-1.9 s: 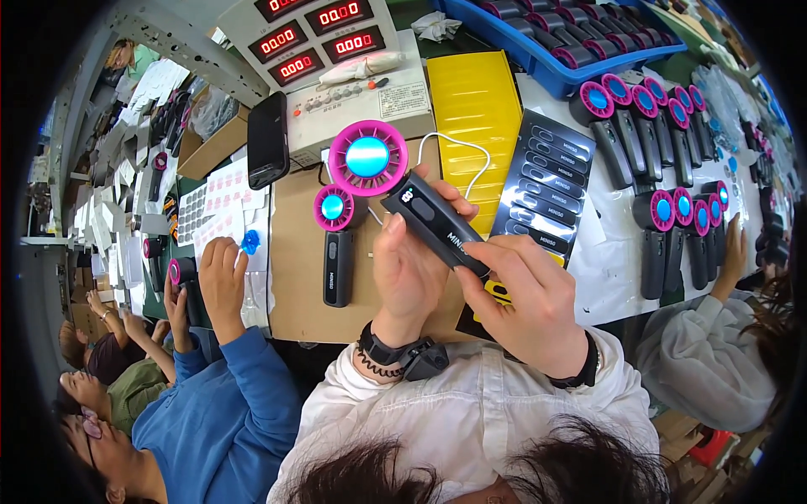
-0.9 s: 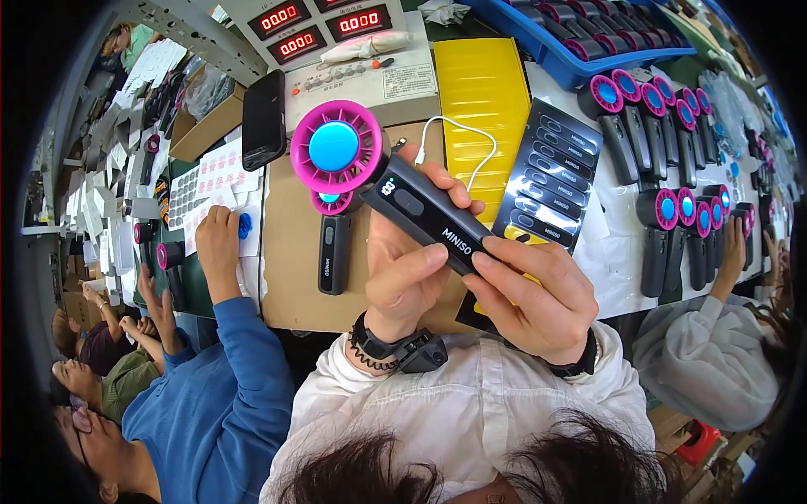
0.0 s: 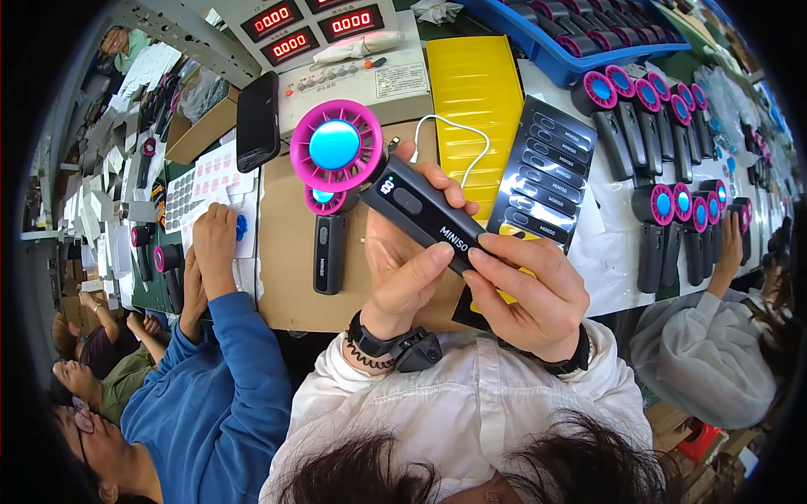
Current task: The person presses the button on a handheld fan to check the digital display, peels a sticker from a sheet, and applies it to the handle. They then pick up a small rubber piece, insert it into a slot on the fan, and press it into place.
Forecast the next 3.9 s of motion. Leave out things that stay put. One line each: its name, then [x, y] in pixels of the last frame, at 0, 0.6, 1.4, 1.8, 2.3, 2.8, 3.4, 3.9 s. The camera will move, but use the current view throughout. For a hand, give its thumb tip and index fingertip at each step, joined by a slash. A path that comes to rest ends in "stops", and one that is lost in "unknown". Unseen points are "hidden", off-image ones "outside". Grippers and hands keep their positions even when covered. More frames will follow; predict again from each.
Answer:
black handheld fan with pink head: [397, 195] [396, 196] [403, 191] [451, 199] [458, 206] [464, 201] [448, 192] [449, 207]
left hand: [451, 250]/[402, 145] [441, 252]/[405, 144] [430, 252]/[417, 143] [395, 184]/[466, 166] [422, 174]/[485, 192] [422, 169]/[487, 180] [408, 175]/[474, 171] [408, 183]/[484, 184]
right hand: [476, 271]/[482, 253] [474, 275]/[491, 242] [474, 282]/[479, 232] [477, 284]/[458, 220] [468, 321]/[446, 275] [483, 272]/[459, 222] [504, 281]/[474, 220] [476, 282]/[462, 215]

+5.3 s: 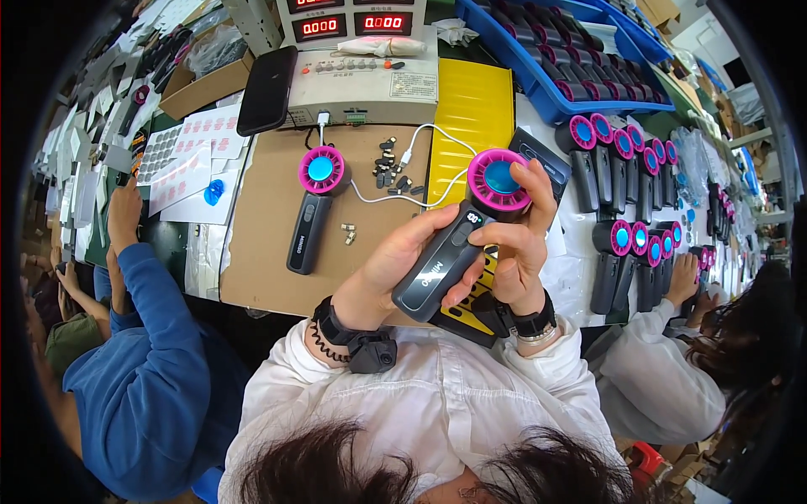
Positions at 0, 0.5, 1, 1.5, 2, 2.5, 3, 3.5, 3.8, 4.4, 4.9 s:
black handheld fan with pink head: [463, 236] [462, 230] [462, 224] [460, 217] [474, 203] [483, 208] [466, 208] [460, 208] [455, 206] stops
left hand: [444, 198]/[475, 239] [441, 198]/[486, 230] [440, 195]/[486, 221] [431, 193]/[483, 219] [472, 234]/[455, 166] [478, 244]/[447, 157] [453, 229]/[451, 173] [434, 209]/[451, 168] [429, 208]/[449, 177] [423, 205]/[453, 192] [424, 210]/[445, 192]
right hand: [501, 265]/[475, 235] [495, 288]/[459, 256] [473, 261]/[458, 235] [472, 274]/[454, 241] [487, 224]/[472, 189] [512, 208]/[468, 174] [490, 233]/[470, 189] [456, 232]/[481, 161] [457, 230]/[483, 159] [455, 229]/[482, 162] [460, 215]/[476, 168]

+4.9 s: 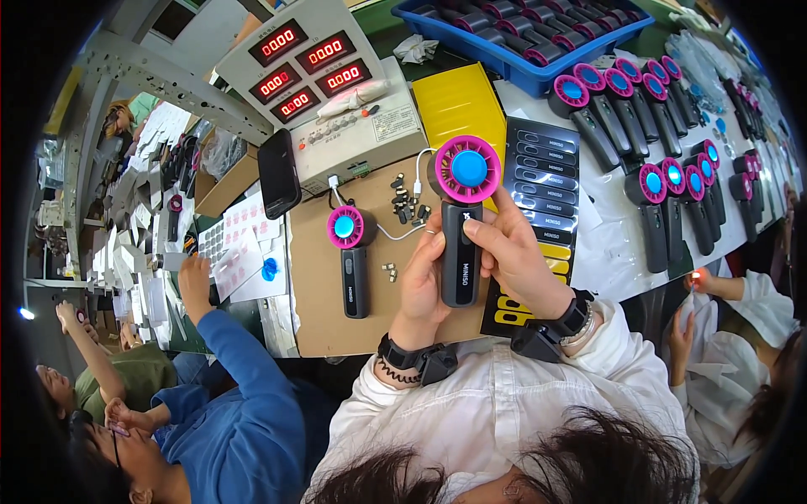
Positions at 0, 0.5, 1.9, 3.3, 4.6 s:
black handheld fan with pink head: [463, 222] [459, 221] [461, 229] [294, 267] [289, 270]
black handheld fan with pink head: [352, 261] [352, 261] [352, 261] [352, 261] [327, 273]
left hand: [437, 235]/[454, 210] [429, 231]/[455, 207] [448, 229]/[461, 194] [305, 267]/[291, 252] [312, 286]/[335, 261]
right hand: [469, 229]/[475, 176] [463, 245]/[475, 175] [478, 257]/[477, 181] [492, 229]/[472, 206] [499, 232]/[479, 213]

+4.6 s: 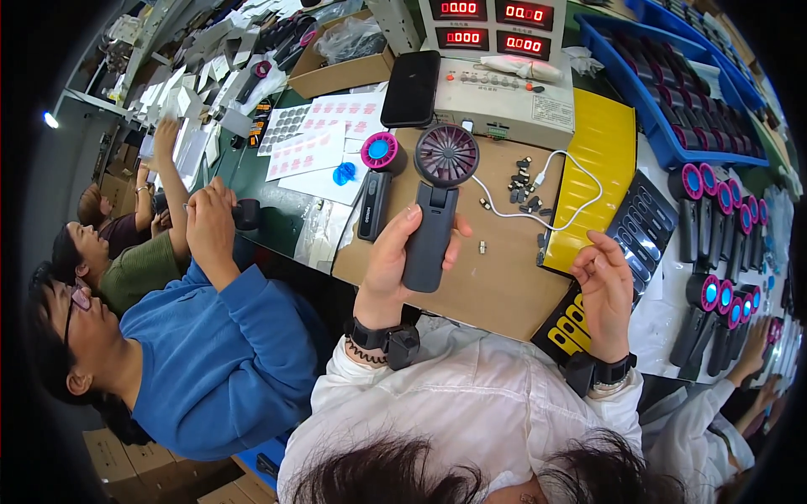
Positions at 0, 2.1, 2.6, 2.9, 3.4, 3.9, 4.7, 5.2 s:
black handheld fan with pink head: [436, 208] [419, 196] stops
black handheld fan with pink head: [694, 318] [694, 318] [694, 318] [694, 318] [694, 310] [698, 320] [551, 249] [514, 257]
black handheld fan with pink head: [711, 321] [711, 321] [711, 321] [711, 321] [711, 321] [718, 323] [600, 235] [578, 262]

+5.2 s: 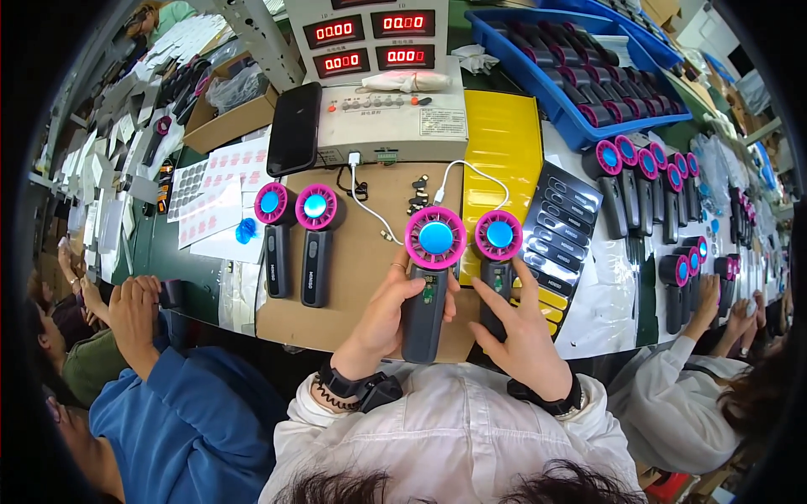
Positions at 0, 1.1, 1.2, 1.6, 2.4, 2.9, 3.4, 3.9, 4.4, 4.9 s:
black handheld fan with pink head: [427, 285] [452, 289] [454, 287] [427, 275] [429, 277] [451, 279] [443, 277] stops
black handheld fan with pink head: [497, 273] [511, 269] [512, 269] [518, 258] [534, 277] [500, 277] [496, 271] stops
left hand: [427, 284]/[428, 240] [452, 294]/[433, 252] [452, 293]/[435, 252] [406, 258]/[451, 281] [437, 300]/[424, 255] [458, 320]/[434, 259] [392, 290]/[385, 269] [390, 292]/[386, 277] [383, 292]/[378, 279] [383, 289]/[378, 283]
right hand: [486, 324]/[481, 281] [505, 314]/[506, 273] [506, 313]/[513, 267] [513, 292]/[543, 243] [561, 296]/[527, 267] [506, 303]/[536, 242] [531, 300]/[555, 246] [541, 297]/[555, 249] [539, 302]/[541, 264] [538, 303]/[536, 272]

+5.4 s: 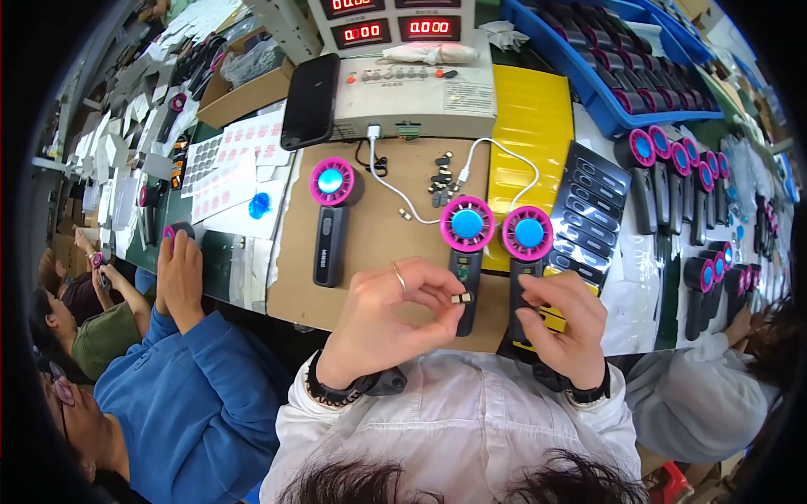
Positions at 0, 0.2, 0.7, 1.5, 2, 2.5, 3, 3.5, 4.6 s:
black handheld fan with pink head: [465, 262] [465, 262] [465, 262] [465, 262] [466, 267] [461, 270] [456, 273] stops
small dark rubber button piece: [462, 297] [494, 326] [497, 298] [485, 271] [466, 271] [467, 273] hidden hidden [456, 285]
left hand: [451, 310]/[452, 290] [479, 333]/[486, 309] [480, 293]/[495, 291] [439, 280]/[432, 262] [475, 306]/[441, 257] unknown
right hand: [527, 309]/[528, 277] [508, 325]/[509, 299] [513, 293]/[505, 284] [500, 278]/[496, 271] [477, 276]/[477, 272] [480, 275]/[479, 271] [471, 289]/[461, 275] [472, 295]/[461, 275] [479, 318]/[464, 295]

